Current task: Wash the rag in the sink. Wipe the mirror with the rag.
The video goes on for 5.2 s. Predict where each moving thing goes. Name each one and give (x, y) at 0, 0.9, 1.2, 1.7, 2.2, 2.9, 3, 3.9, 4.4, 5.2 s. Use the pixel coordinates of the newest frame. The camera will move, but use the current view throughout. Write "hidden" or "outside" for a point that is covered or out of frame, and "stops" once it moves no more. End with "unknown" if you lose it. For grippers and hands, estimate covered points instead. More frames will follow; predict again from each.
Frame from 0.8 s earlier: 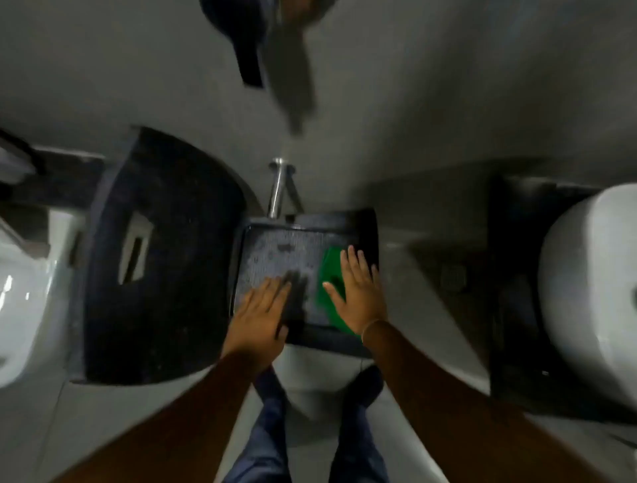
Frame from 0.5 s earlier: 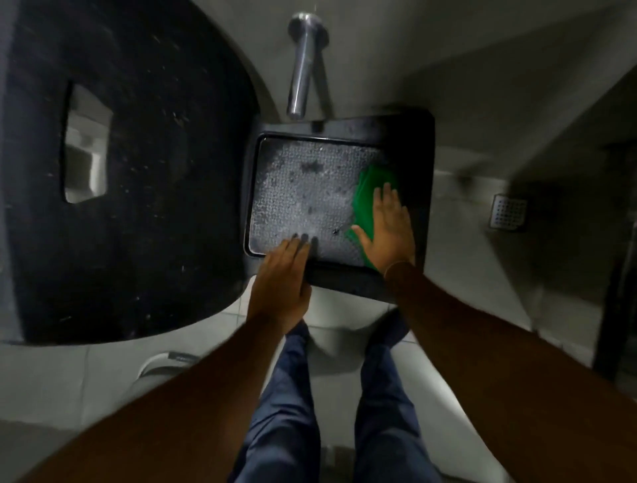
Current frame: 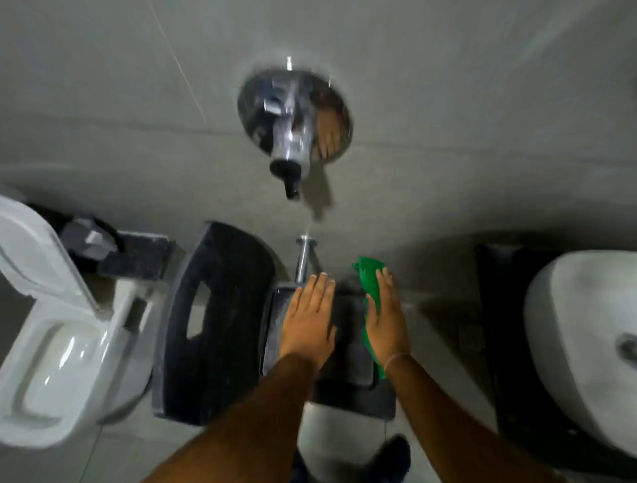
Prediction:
green rag: (371, 294) hidden outside hidden hidden hidden hidden outside outside hidden

